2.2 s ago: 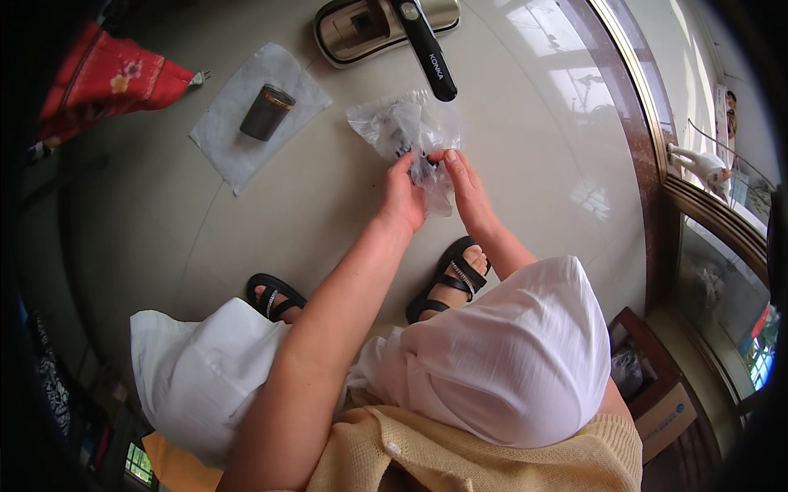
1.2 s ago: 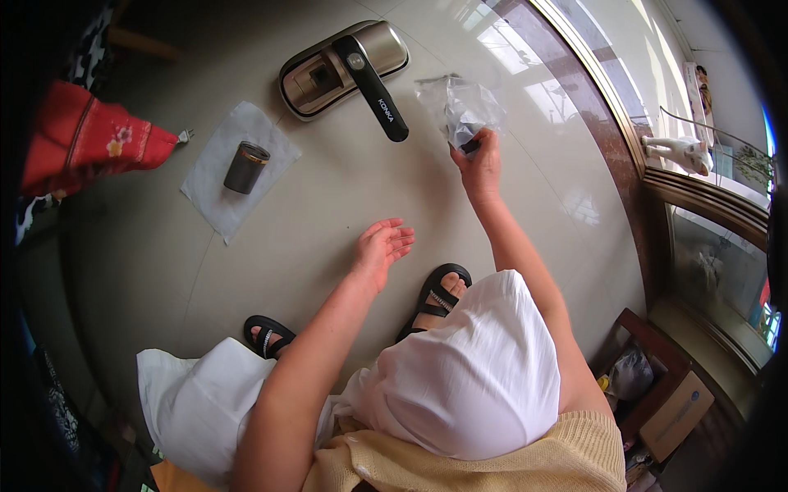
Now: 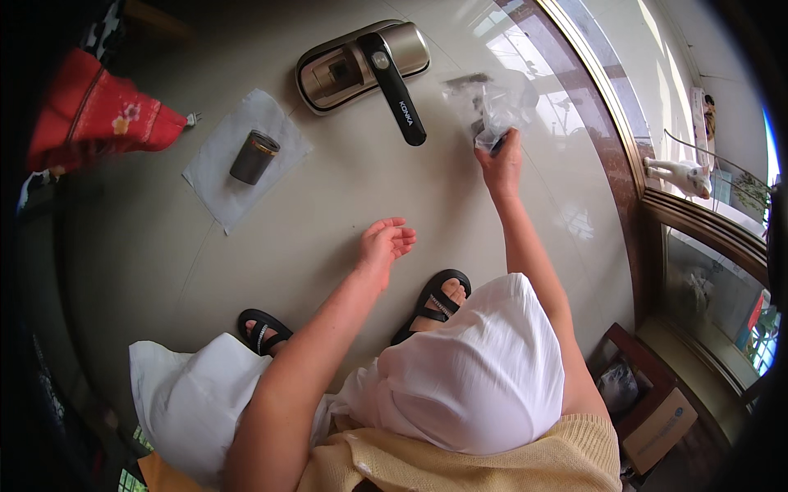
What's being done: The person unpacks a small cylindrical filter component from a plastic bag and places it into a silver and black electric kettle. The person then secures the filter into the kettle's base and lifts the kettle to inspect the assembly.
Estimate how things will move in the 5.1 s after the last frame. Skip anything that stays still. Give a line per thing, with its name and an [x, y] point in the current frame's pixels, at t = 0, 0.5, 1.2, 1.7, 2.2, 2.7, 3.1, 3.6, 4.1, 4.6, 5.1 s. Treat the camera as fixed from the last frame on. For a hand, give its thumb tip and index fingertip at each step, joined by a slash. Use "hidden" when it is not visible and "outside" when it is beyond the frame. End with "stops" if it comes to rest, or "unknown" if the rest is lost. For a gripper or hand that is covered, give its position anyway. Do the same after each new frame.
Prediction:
clear plastic bag: [488, 108] [476, 113] [469, 123] [465, 122] [402, 176] [385, 185] [386, 185] [388, 179] [400, 178] [398, 176] [458, 148]
black ribbed cylindrical filter: [490, 139] [489, 143] [477, 149] [478, 148] [426, 204] [388, 207] [392, 205] [398, 196] [400, 193] [401, 190] [460, 164]
right hand: [472, 147]/[495, 134] [469, 150]/[492, 137] [464, 153]/[490, 140] [468, 154]/[493, 142] [410, 216]/[436, 190] [419, 218]/[417, 206] [404, 209]/[418, 209] [399, 214]/[423, 200] [407, 215]/[431, 190] [404, 202]/[423, 190] [446, 183]/[473, 170]

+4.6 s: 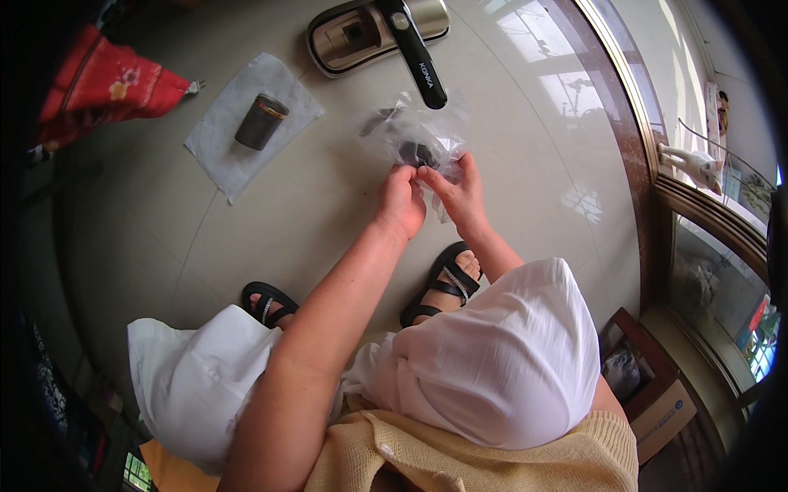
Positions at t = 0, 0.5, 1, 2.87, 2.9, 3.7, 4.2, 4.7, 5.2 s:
clear plastic bag: [416, 140] [489, 115] [519, 95] [416, 151] [403, 158] [389, 139] [396, 138] [402, 143] [407, 147]
black ribbed cylindrical filter: [419, 155] [480, 132] [503, 115] [431, 164] [424, 172] [402, 169] [405, 172] [446, 171] [443, 168]
left hand: [414, 166]/[419, 158] [423, 187]/[431, 179] [410, 200]/[415, 188] [425, 167]/[430, 164] [421, 164]/[428, 163] [376, 152]/[388, 148] [374, 151]/[372, 149] [374, 144]/[367, 146] [397, 150]/[396, 153]
right hand: [423, 167]/[442, 156] [466, 151]/[493, 139] [482, 125]/[508, 119] [430, 181]/[436, 164] [426, 187]/[432, 165] [418, 173]/[426, 146] [414, 186]/[419, 160] [436, 180]/[446, 164] [454, 155]/[436, 169]

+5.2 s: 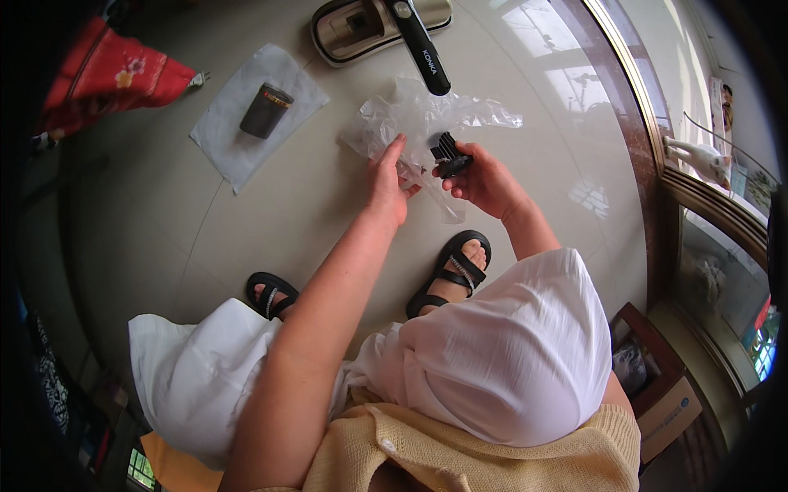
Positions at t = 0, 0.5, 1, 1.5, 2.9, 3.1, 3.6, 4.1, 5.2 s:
black ribbed cylindrical filter: [449, 155] [440, 149] [440, 151] [433, 157] [432, 157] [422, 155] [416, 152] [418, 160] [423, 154]
left hand: [402, 137]/[402, 142] [433, 178]/[437, 161] [425, 168]/[425, 152] [417, 166]/[415, 167] [408, 172]/[405, 151] [425, 179]/[403, 150] [391, 163]/[413, 154] [403, 170]/[410, 150] [424, 184]/[416, 144]
right hand: [460, 143]/[442, 157] [449, 138]/[437, 142] [453, 144]/[438, 151] [441, 149]/[428, 142] [450, 150]/[424, 156] [442, 153]/[420, 152] [451, 153]/[444, 140] [438, 175]/[429, 163] [450, 151]/[452, 143]

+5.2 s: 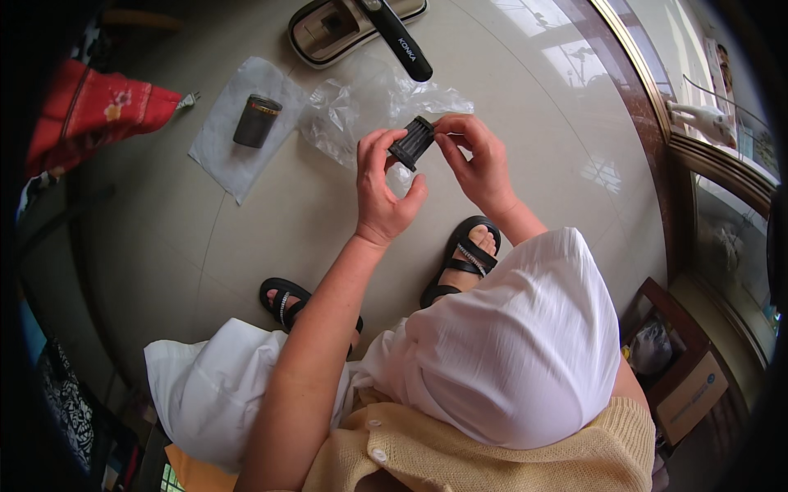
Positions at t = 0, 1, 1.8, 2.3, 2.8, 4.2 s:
clear plastic bag: [367, 116] [367, 116] [311, 110] [287, 115] [365, 154] [488, 117]
black ribbed cylindrical filter: [412, 143] [394, 203] [263, 178] [220, 190] [260, 186] [408, 148]
left hand: [419, 173]/[404, 133] [395, 208]/[384, 172] [257, 155]/[260, 158] [216, 168]/[214, 164] [251, 172]/[249, 161] [412, 127]/[424, 97]
right hand: [440, 137]/[441, 128] [407, 145]/[410, 143] [382, 100]/[397, 91] [405, 94]/[396, 86] [467, 130]/[433, 115] [544, 155]/[531, 138]

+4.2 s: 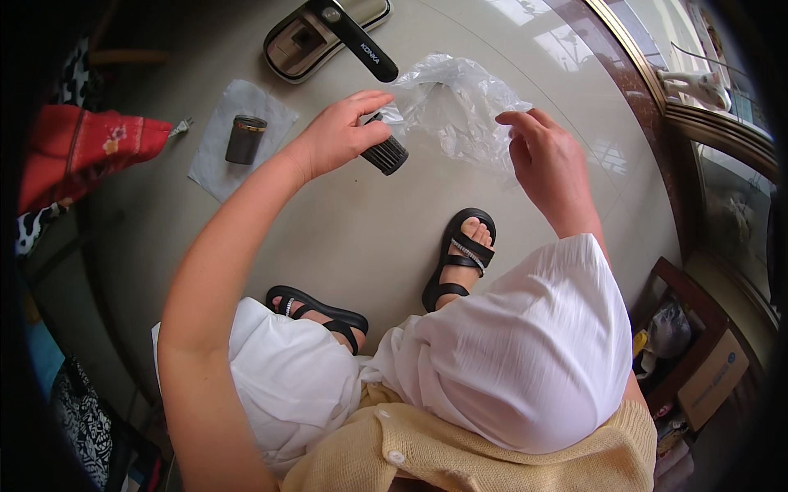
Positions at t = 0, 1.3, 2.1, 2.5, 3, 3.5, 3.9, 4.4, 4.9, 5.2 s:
clear plastic bag: [454, 107] [462, 90] [454, 113] [449, 114] [433, 105] [439, 97] [431, 108] stops
black ribbed cylindrical filter: [382, 149] [468, 140] [462, 119] [475, 111] [478, 85] [460, 114] [453, 104] [464, 102] [463, 105] [450, 109]
left hand: [381, 129]/[392, 98] [437, 155]/[432, 136] [425, 139]/[418, 102] [417, 139]/[409, 97] [431, 166]/[443, 113] [437, 166]/[409, 113] [427, 152]/[411, 96] unknown
right hand: [518, 137]/[502, 121] [455, 164]/[472, 143] [474, 140]/[471, 111] [474, 135]/[473, 97] [477, 104]/[479, 71] [451, 135]/[467, 98] [449, 124]/[464, 87] [452, 124]/[471, 83] [454, 130]/[467, 90] [453, 124]/[460, 90]

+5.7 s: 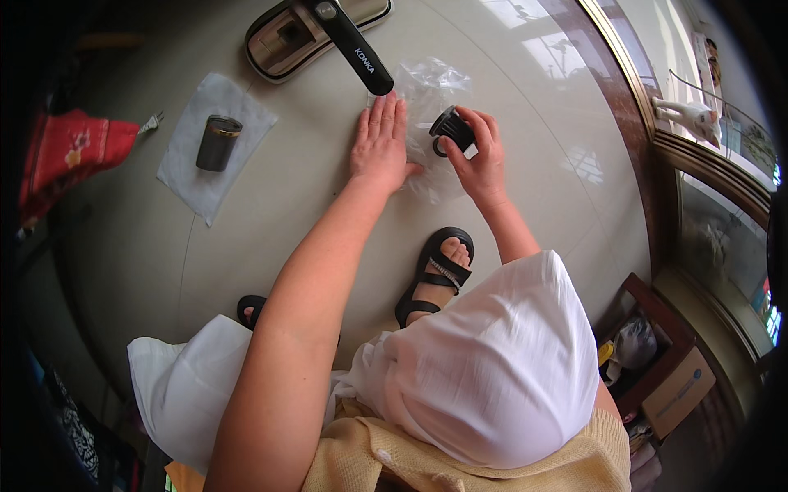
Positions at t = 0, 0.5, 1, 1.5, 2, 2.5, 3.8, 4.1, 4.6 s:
black ribbed cylindrical filter: [453, 129] [442, 115] [439, 117] [438, 107] [438, 125] [449, 108] [443, 115] [446, 115] [454, 136]
right hand: [445, 140]/[462, 107] [439, 136]/[450, 105] [441, 129]/[451, 97] [440, 129]/[451, 98] [445, 138]/[452, 115] [447, 127]/[456, 96] [450, 133]/[460, 99] [450, 130]/[462, 99] [454, 150]/[467, 124]

